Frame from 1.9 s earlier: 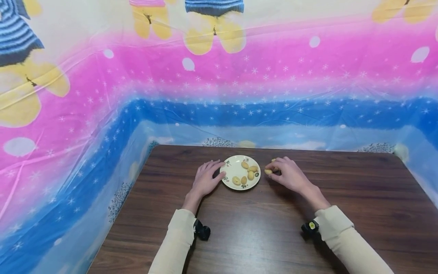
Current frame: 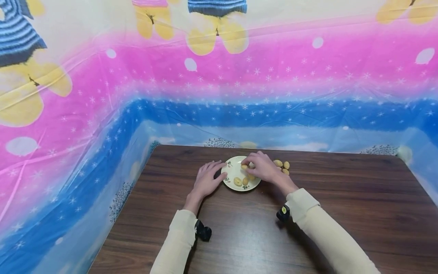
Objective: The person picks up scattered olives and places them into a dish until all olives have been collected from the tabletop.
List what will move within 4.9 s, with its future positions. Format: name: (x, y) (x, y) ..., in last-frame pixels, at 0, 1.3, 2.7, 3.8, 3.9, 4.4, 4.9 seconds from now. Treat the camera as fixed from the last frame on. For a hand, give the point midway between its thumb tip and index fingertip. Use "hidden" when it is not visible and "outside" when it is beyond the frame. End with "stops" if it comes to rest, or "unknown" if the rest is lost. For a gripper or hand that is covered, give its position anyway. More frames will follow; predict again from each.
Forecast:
yellow olive: hidden hidden hidden (276, 170) (276, 170) (272, 169) (265, 167)
right hand: (238, 166) (246, 167) (266, 166) (270, 168) (269, 168) (265, 167) (258, 166)

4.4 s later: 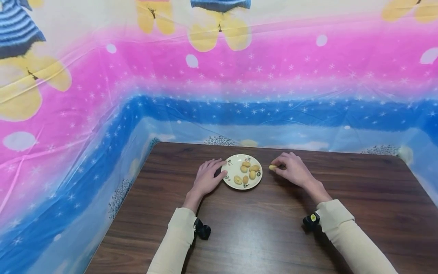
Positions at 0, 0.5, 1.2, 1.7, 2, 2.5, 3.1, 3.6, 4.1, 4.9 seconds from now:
yellow olive: (272, 167) (265, 166) (254, 167) (244, 168) (242, 167) (237, 170) stops
right hand: (266, 166) (259, 164) (248, 165) (240, 166) (237, 167) (232, 168) (232, 171) (236, 168) (248, 166) (263, 163)

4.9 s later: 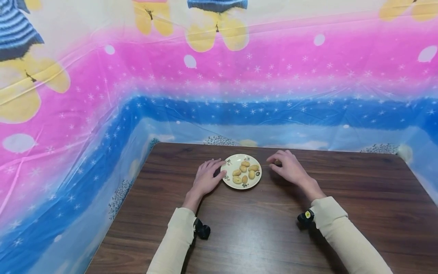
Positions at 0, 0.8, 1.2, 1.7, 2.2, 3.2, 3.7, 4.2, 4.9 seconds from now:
yellow olive: hidden (276, 161) (276, 160) (272, 161) (264, 163) (249, 161) (243, 160) (238, 163) (239, 165)
right hand: (262, 162) (269, 159) (269, 158) (265, 160) (257, 162) (243, 159) (236, 159) stops

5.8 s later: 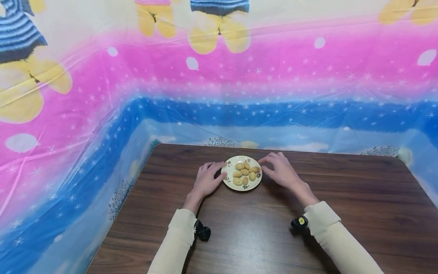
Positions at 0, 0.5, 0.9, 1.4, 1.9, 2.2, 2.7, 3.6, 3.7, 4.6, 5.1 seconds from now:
yellow olive: hidden hidden hidden (285, 173) (285, 174) (283, 174) (277, 174) (256, 172) (252, 170) (233, 165) (231, 168)
right hand: (254, 164) (264, 167) (270, 168) (277, 170) (277, 171) (275, 171) (268, 172) (249, 171) (244, 170) (227, 164) (227, 165)

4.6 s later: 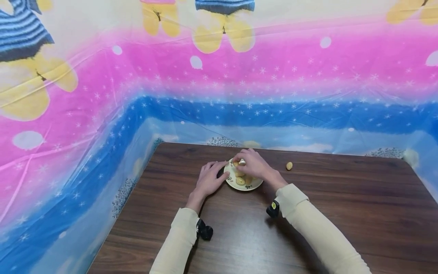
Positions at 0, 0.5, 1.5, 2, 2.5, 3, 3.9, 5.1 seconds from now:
yellow olive: (289, 166) (289, 166) (289, 166) (289, 166) (289, 166) (289, 165) (283, 167) (252, 167)
right hand: (230, 164) (230, 164) (249, 164) (262, 165) (272, 165) (281, 164) (274, 165) (245, 167)

